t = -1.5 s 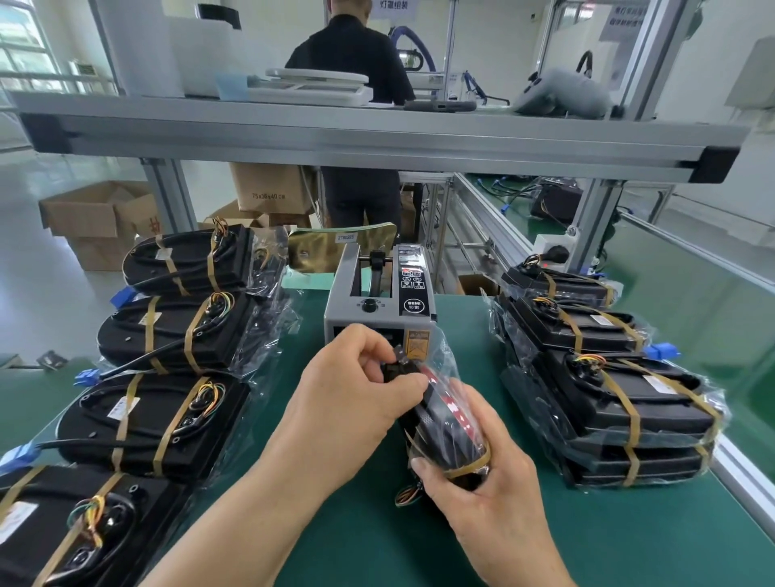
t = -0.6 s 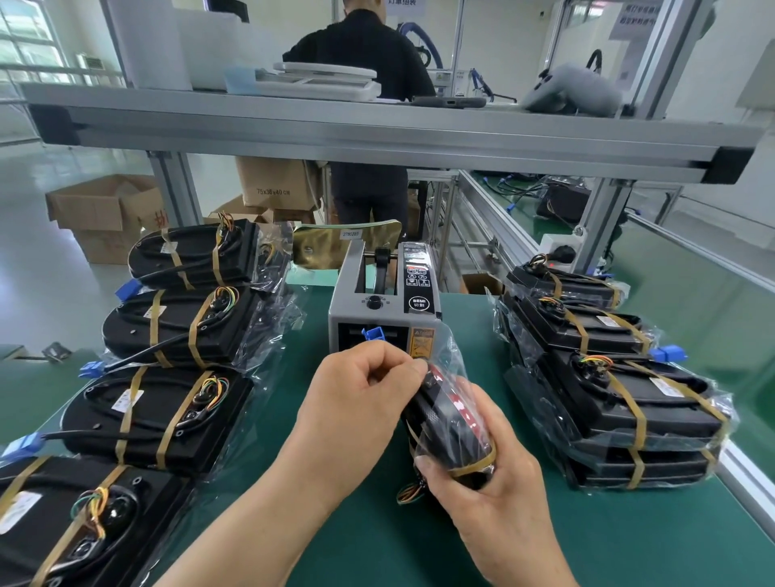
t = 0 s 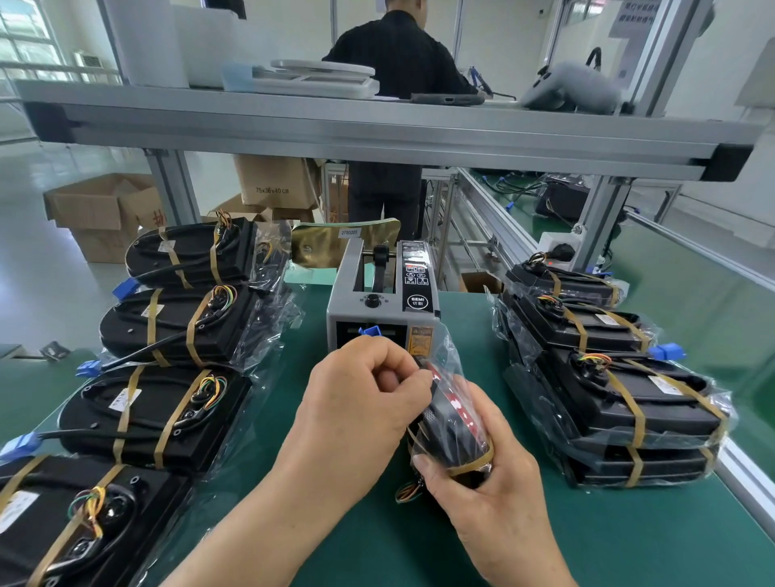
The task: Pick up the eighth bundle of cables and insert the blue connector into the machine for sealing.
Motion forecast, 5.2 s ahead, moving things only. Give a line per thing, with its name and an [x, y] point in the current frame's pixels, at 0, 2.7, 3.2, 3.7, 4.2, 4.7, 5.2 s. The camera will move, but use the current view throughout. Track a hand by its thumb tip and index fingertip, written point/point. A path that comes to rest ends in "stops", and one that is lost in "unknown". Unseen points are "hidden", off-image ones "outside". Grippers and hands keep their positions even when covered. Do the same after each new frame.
black lamp unit in clear plastic with banded cable and blue connector: [447, 426] hidden hidden hidden [448, 470] stops

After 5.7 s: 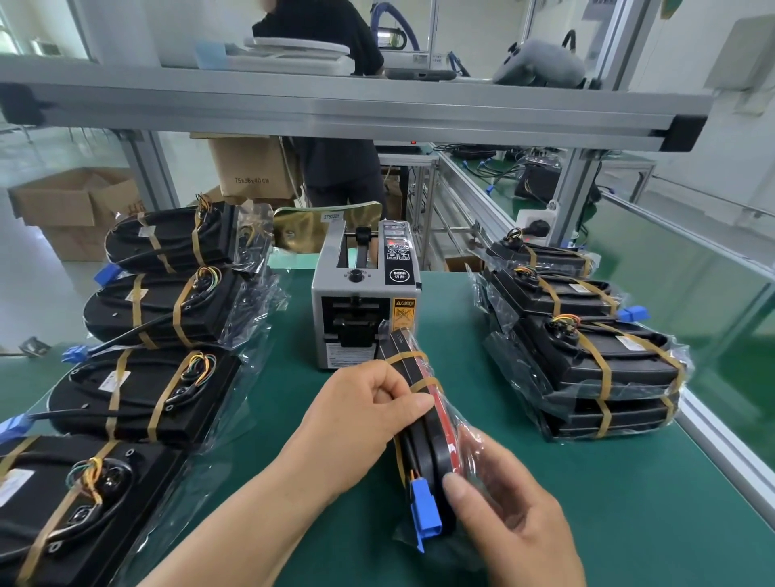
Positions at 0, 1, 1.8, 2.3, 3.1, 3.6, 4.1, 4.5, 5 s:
black lamp unit in clear plastic with banded cable and blue connector: [424, 424] [423, 416] [421, 417] [420, 417] [420, 417] [419, 417] [427, 425] [452, 421] [439, 439]
left hand: [431, 394]/[408, 406] [350, 318]/[351, 325] [390, 330]/[382, 345] [404, 329]/[396, 342] [404, 330]/[387, 337] [406, 323]/[399, 338] [396, 343]/[391, 326] [354, 316]/[361, 309] [429, 361]/[434, 344]
right hand: [416, 505]/[443, 437] [423, 400]/[433, 349] [423, 404]/[434, 353] [420, 402]/[433, 348] [421, 404]/[435, 347] [417, 407]/[426, 352] [383, 381]/[404, 351] [409, 389]/[403, 364] [434, 429]/[420, 342]

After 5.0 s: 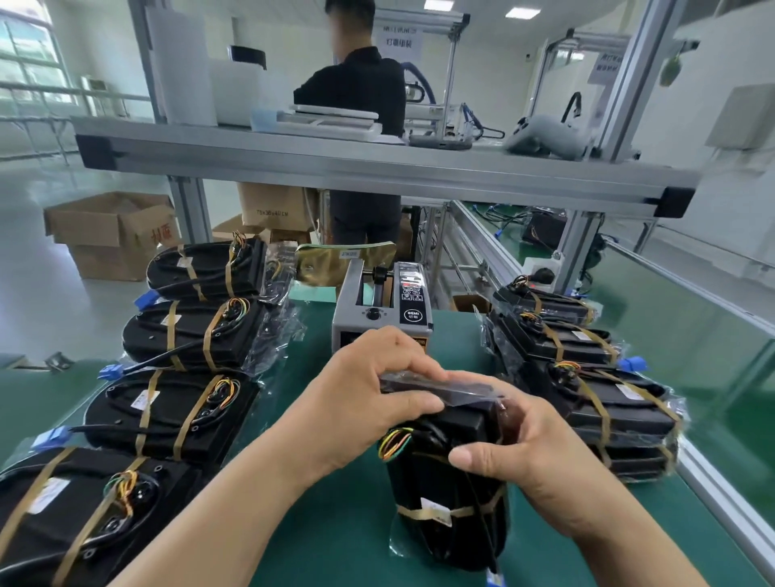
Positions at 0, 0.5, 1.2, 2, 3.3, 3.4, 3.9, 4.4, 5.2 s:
black lamp unit in clear plastic with banded cable and blue connector: [448, 472] [443, 481] [476, 437] [476, 426] [470, 424] [468, 425] [460, 427] stops
left hand: [440, 399]/[446, 384] [475, 361]/[480, 364] [366, 354]/[369, 363] [362, 360]/[357, 365] [413, 358]/[400, 376] [445, 374]/[435, 389] [448, 387]/[445, 400] [448, 389]/[443, 400] [448, 369]/[431, 400]
right hand: [444, 462]/[433, 380] [434, 495]/[412, 403] [449, 466]/[487, 370] [433, 479]/[481, 380] [430, 494]/[470, 385] [429, 494]/[463, 386] [426, 493]/[452, 387] stops

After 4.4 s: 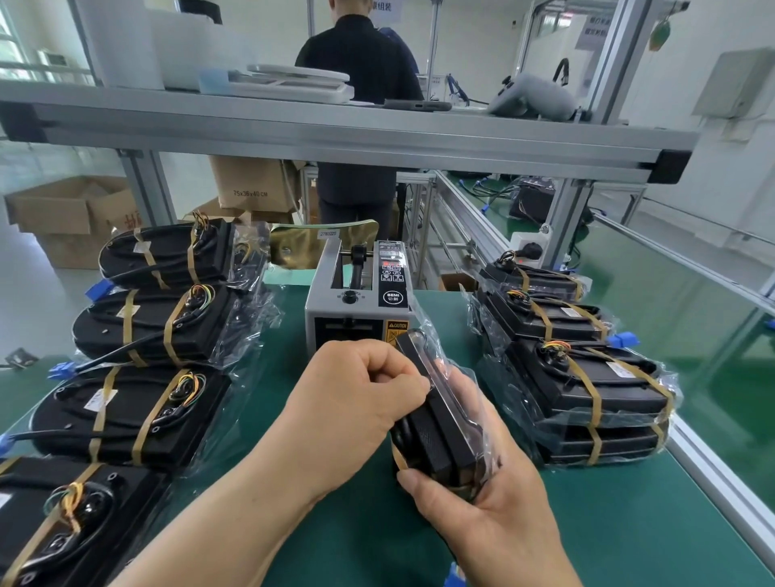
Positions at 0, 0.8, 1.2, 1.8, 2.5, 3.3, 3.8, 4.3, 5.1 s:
black lamp unit in clear plastic with banded cable and blue connector: [441, 421] [437, 422] [441, 422] [438, 420] [428, 426] [462, 442] [415, 471] [421, 466] [420, 463]
left hand: [428, 379]/[422, 391] [426, 358]/[409, 393] [429, 378]/[426, 391] [427, 382]/[419, 390] [420, 372]/[394, 378] [475, 433]/[457, 370] [438, 501]/[426, 376] [448, 551]/[440, 426] [349, 344]/[353, 355]
right hand: [404, 489]/[427, 373] [403, 493]/[427, 378] [405, 488]/[432, 376] [402, 492]/[428, 373] [396, 500]/[417, 378] [421, 545]/[460, 412] [392, 555]/[423, 435] [509, 501]/[468, 454] [438, 541]/[470, 466]

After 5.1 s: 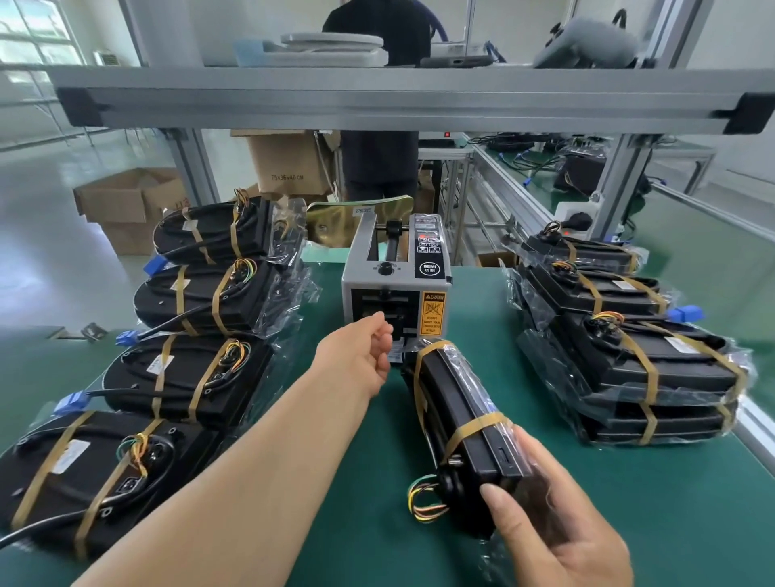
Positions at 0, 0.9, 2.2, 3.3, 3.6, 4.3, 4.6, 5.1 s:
left hand: [385, 317]/[389, 326] [471, 432]/[458, 447] [492, 445]/[465, 423] [509, 468]/[462, 430] [469, 426]/[461, 434] [487, 455]/[467, 455] [475, 438]/[462, 456] [467, 434]/[454, 450]
right hand: [476, 506]/[510, 435] [462, 503]/[492, 434] [462, 504]/[488, 431] [464, 504]/[492, 431] [465, 507]/[490, 432] [456, 508]/[485, 432] stops

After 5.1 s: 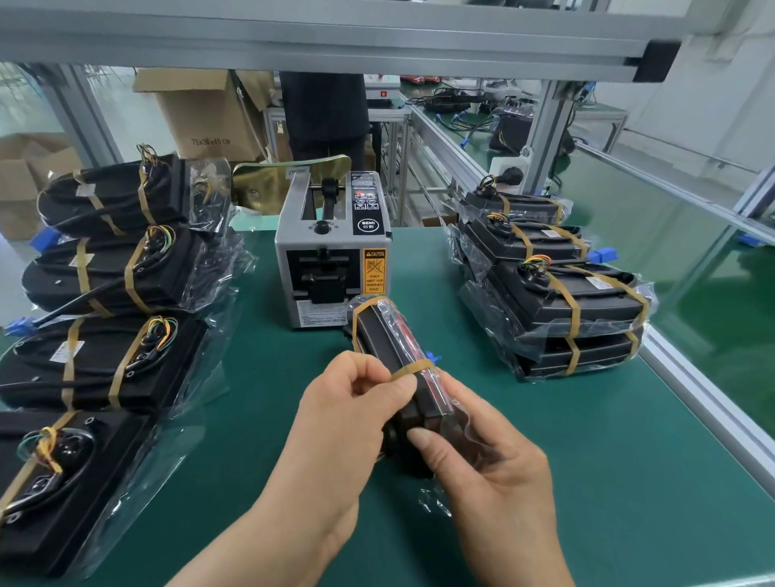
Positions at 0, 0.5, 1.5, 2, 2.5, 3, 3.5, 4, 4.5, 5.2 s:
black lamp unit in clear plastic with banded cable and blue connector: [404, 382] [405, 384] [400, 375] [398, 370] [396, 366] [397, 367] [400, 365] [394, 377] [401, 378] [401, 385]
left hand: [411, 379]/[399, 394] [436, 367]/[392, 387] [428, 426]/[394, 389] [424, 423]/[391, 385] [426, 422]/[392, 385] [422, 421]/[390, 383] [414, 397]/[391, 387] [324, 272]/[325, 280] [323, 266]/[317, 271] [373, 302]/[364, 318]
right hand: [407, 447]/[428, 376] [407, 447]/[431, 373] [381, 332]/[407, 301] [378, 286]/[394, 301] [359, 297]/[393, 297] [379, 287]/[403, 303] [400, 302]/[403, 311] [396, 304]/[400, 317] stops

